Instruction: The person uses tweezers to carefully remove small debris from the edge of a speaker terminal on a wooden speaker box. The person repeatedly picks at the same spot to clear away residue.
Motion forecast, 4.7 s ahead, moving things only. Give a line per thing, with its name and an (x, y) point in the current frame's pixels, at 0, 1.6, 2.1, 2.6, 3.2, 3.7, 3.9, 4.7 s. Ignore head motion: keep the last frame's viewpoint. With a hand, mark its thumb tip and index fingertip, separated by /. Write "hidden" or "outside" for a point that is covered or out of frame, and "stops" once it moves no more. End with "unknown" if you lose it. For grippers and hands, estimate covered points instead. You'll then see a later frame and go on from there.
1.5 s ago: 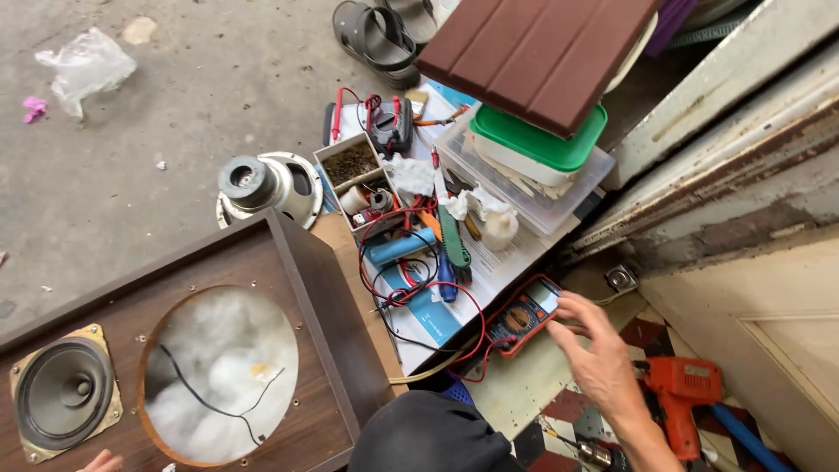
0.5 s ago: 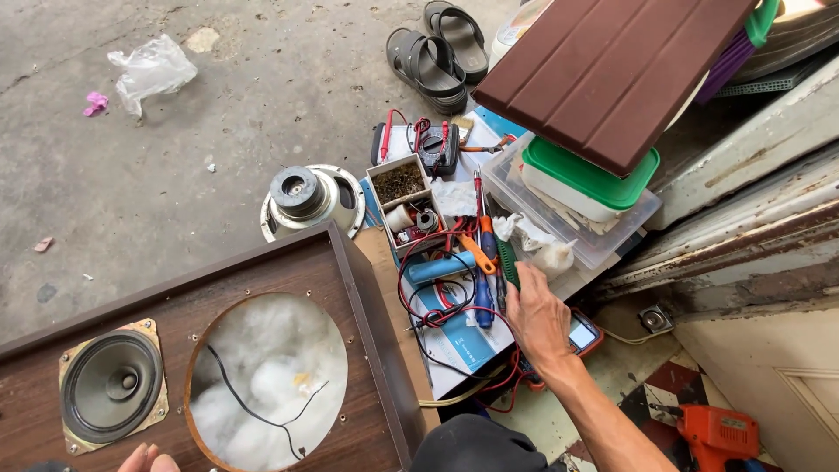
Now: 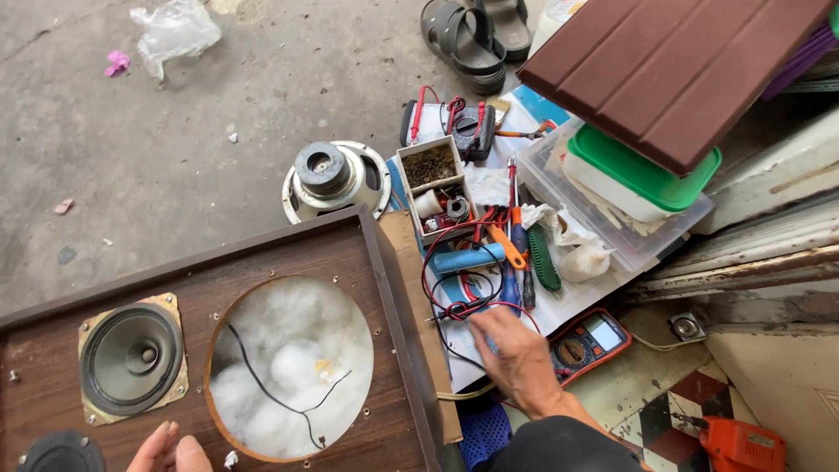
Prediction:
metal tweezers: hidden outside outside (458, 335) (436, 323) (348, 447) outside outside
left hand: (188, 429)/(165, 424) outside outside outside/(310, 463) outside/(313, 446) outside outside outside
right hand: (471, 333)/(468, 326) outside outside (488, 301)/(471, 308) (464, 293)/(458, 303) (305, 461)/(304, 454) outside outside

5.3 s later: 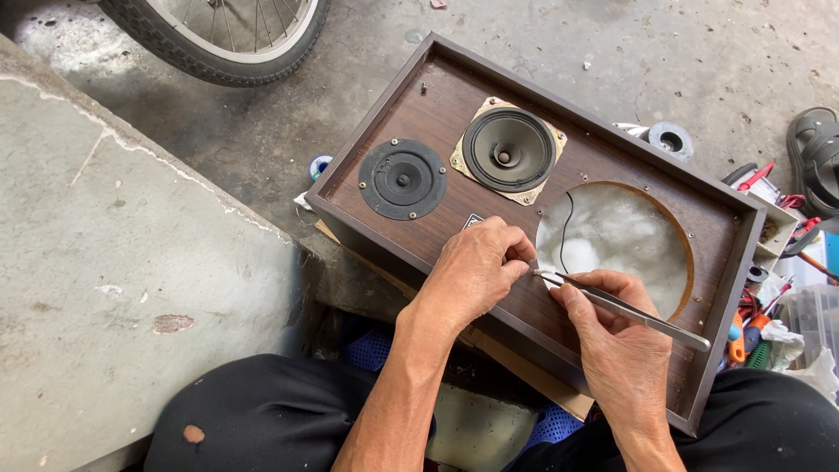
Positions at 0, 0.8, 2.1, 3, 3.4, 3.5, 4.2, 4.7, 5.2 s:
metal tweezers: (625, 309) (622, 309) (610, 283) (626, 302) (625, 300) (623, 300) (608, 297) (605, 293) (616, 302)

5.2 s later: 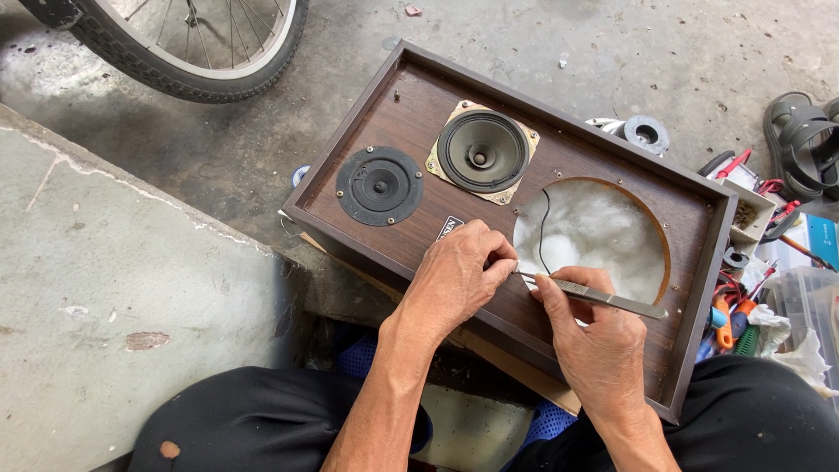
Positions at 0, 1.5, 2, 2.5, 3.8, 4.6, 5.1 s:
metal tweezers: (594, 294) (587, 293) (589, 297) (586, 295) (594, 286) (667, 282) (636, 289)
left hand: (509, 261)/(506, 268) (507, 263)/(503, 268) (506, 262)/(504, 267) (496, 259)/(507, 263) (513, 286)/(508, 261) (514, 269)/(510, 269) (521, 280)/(514, 265)
right hand: (541, 285)/(555, 281) (535, 286)/(543, 282) (536, 287)/(543, 281) (534, 286)/(541, 280) (538, 278)/(547, 281) (589, 265)/(591, 268) (584, 271)/(575, 276)

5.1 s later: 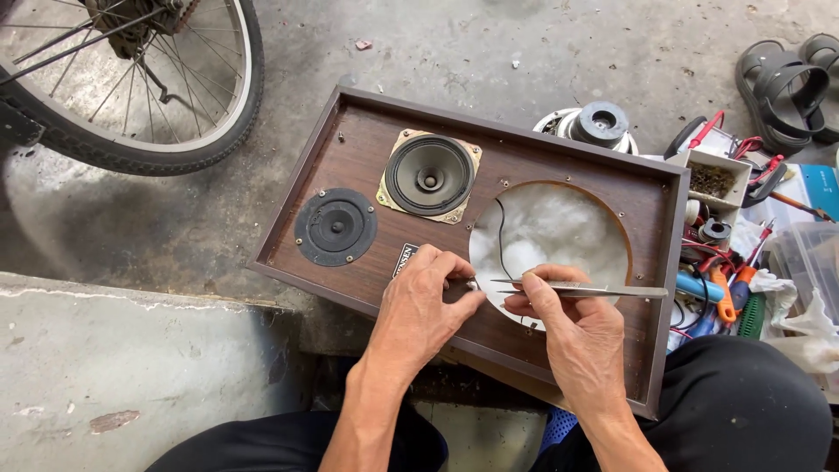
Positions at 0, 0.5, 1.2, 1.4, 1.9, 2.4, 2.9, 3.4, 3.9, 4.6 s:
metal tweezers: (581, 288) (556, 286) (548, 290) (549, 291) (538, 295) (563, 271) (524, 288) (537, 292) (571, 289) (541, 303)
left hand: (477, 294)/(469, 281) (465, 280)/(466, 287) (468, 279)/(466, 286) (468, 279)/(465, 285) (467, 278)/(465, 285) (462, 287)/(465, 288) (462, 287)/(467, 283) (465, 293)/(469, 281) (472, 292)/(471, 287) (464, 283)/(466, 287)
right hand: (528, 278)/(523, 284) (506, 277)/(504, 281) (497, 278)/(500, 280) (499, 280)/(500, 280) (487, 285)/(488, 283) (532, 245)/(530, 293) (490, 262)/(489, 266) (513, 246)/(510, 254) (528, 284)/(527, 279) (505, 307)/(507, 294)

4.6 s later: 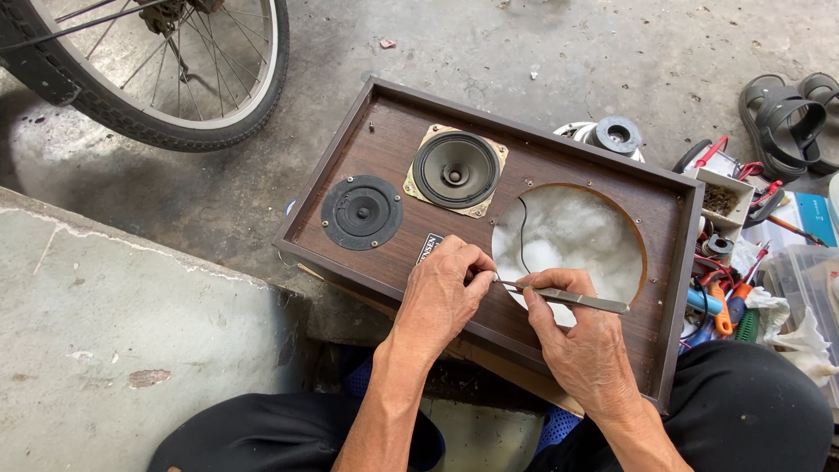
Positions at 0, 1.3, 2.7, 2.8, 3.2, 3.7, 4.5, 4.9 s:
metal tweezers: (565, 295) (558, 297) (549, 281) (546, 276) (544, 277) (563, 267) (567, 252) (571, 252)
right hand: (529, 297)/(532, 286) (524, 296)/(525, 285) (517, 288)/(519, 281) (515, 286)/(517, 281) (513, 287)/(514, 281) (528, 274)/(528, 271) (536, 248)/(541, 256) (536, 248)/(541, 255)

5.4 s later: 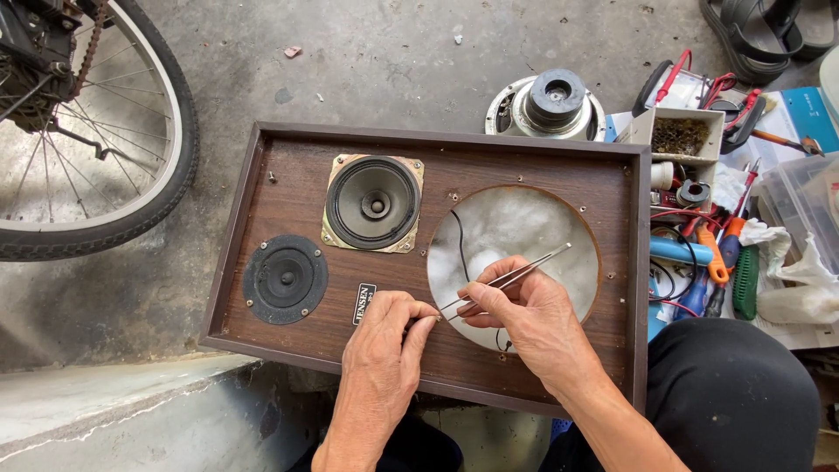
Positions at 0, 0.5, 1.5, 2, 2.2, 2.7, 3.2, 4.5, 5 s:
metal tweezers: (507, 278) (499, 273) (487, 269) (487, 265) (516, 262) (459, 287) (462, 294) (455, 283) (458, 282)
left hand: (427, 319)/(432, 318) (410, 310)/(421, 288) (406, 311)/(420, 292) (406, 310)/(420, 293) (429, 326)/(432, 312) (432, 322)/(431, 323) (417, 318)/(428, 291) (416, 317)/(428, 305) (415, 313)/(429, 304)
right hand: (466, 286)/(475, 292) (465, 281)/(474, 288) (457, 273)/(467, 279) (458, 269)/(466, 275) (487, 263)/(484, 279) (456, 314)/(453, 323) (446, 319)/(451, 316) (450, 319)/(458, 316) (448, 318)/(463, 315)

